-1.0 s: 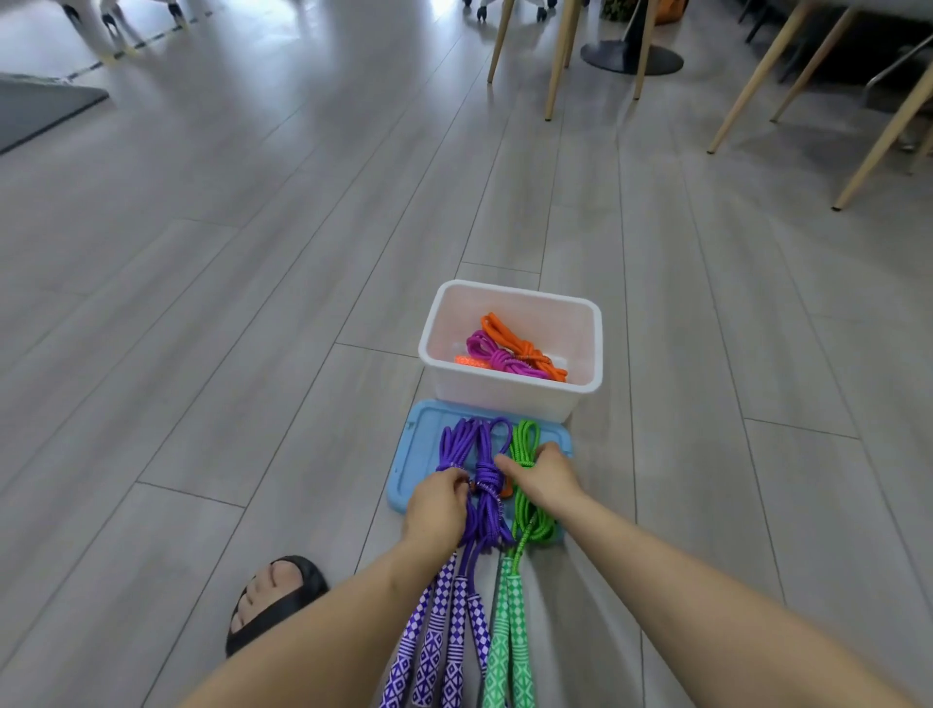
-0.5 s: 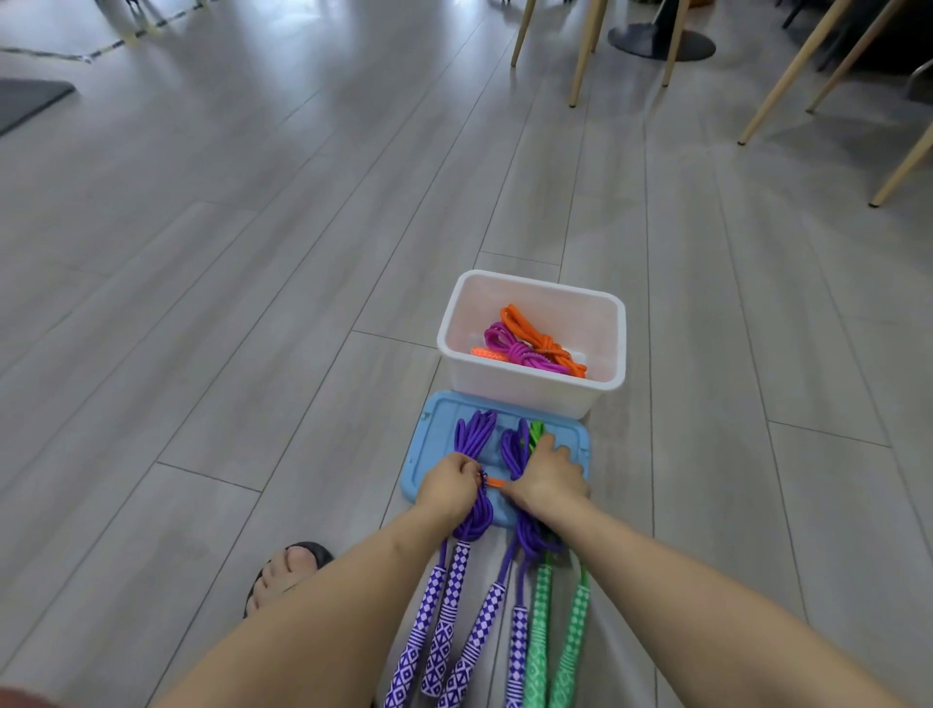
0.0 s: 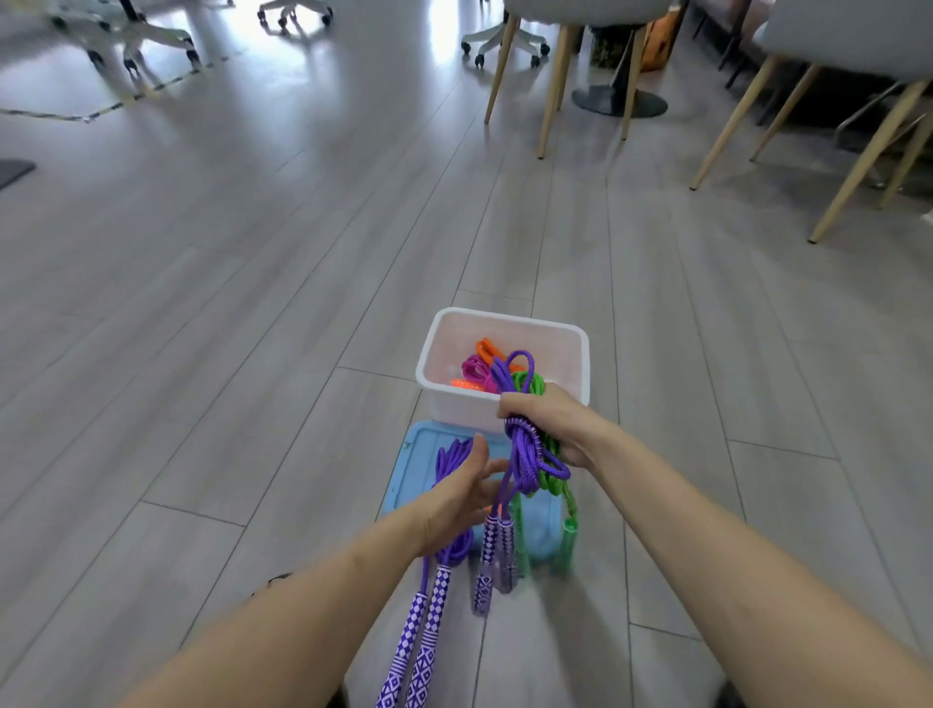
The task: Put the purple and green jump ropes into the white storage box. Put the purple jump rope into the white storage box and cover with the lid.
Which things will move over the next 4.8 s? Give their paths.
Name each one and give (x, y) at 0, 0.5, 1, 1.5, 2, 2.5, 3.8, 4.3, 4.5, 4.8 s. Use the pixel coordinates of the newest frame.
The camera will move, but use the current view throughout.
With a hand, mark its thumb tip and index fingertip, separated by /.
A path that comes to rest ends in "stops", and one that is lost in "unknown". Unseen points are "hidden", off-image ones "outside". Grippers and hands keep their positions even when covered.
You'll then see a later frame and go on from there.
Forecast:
purple and green jump rope bundle: (529, 445) (534, 305) (582, 271) (566, 356) (498, 365) (501, 370) (521, 366) stops
purple jump rope: (449, 526) (449, 526) (449, 526) (449, 526) (449, 526) (449, 526) (446, 479) (519, 303) (565, 292) (567, 334)
left hand: (492, 431)/(526, 463) (561, 377)/(551, 357) (501, 335)/(511, 307) (517, 374)/(526, 352) (459, 332)/(458, 313) (479, 357)/(486, 340) (398, 469)/(408, 470) (481, 408)/(473, 384) (477, 372)/(479, 348) (499, 372)/(513, 350)
right hand: (501, 417)/(510, 408) (529, 234)/(542, 243) (599, 217)/(613, 226) (564, 316)/(585, 302) (509, 374)/(508, 318) (519, 370)/(521, 345) (447, 433)/(441, 442) (545, 272)/(536, 272) (590, 259)/(587, 257) (576, 309)/(576, 301)

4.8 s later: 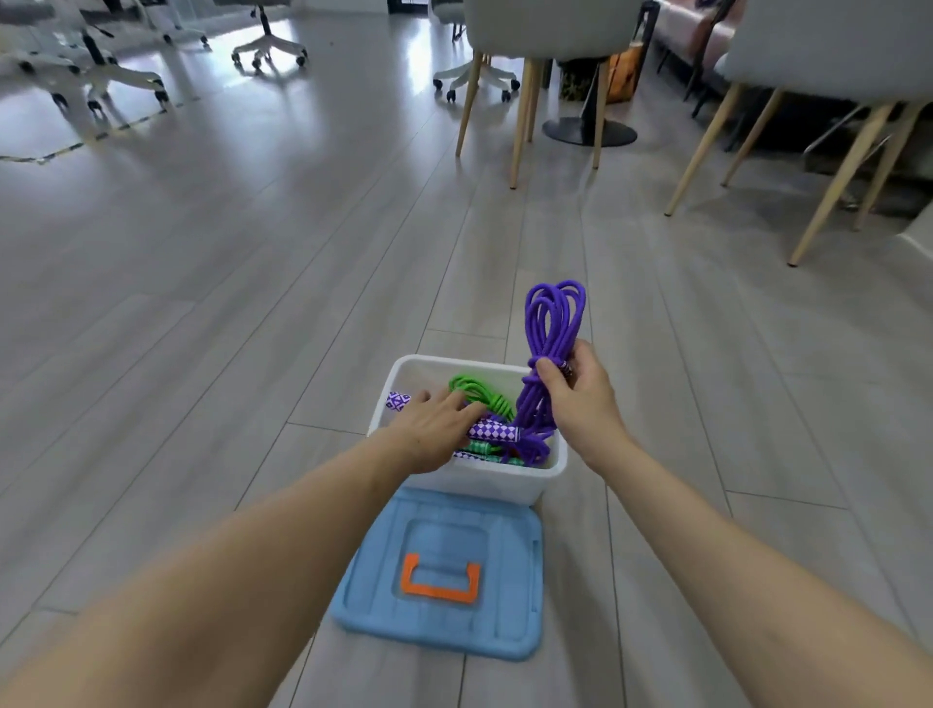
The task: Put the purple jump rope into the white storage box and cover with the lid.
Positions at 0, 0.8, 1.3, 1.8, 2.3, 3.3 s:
purple jump rope: (538, 387) (439, 435) (465, 443) (465, 443) hidden hidden
blue lid with orange handle: (443, 572) (443, 572) (446, 570) (448, 553) (483, 408) (477, 415)
left hand: (463, 432)/(479, 406) (405, 431)/(389, 400) (347, 532)/(348, 506) (348, 553)/(341, 514) (389, 397)/(376, 372) (437, 399)/(420, 390)
right hand: (543, 363)/(543, 355) (438, 442)/(439, 429) (514, 566)/(514, 532) (527, 605)/(525, 559) (554, 443)/(558, 422) (559, 422)/(564, 400)

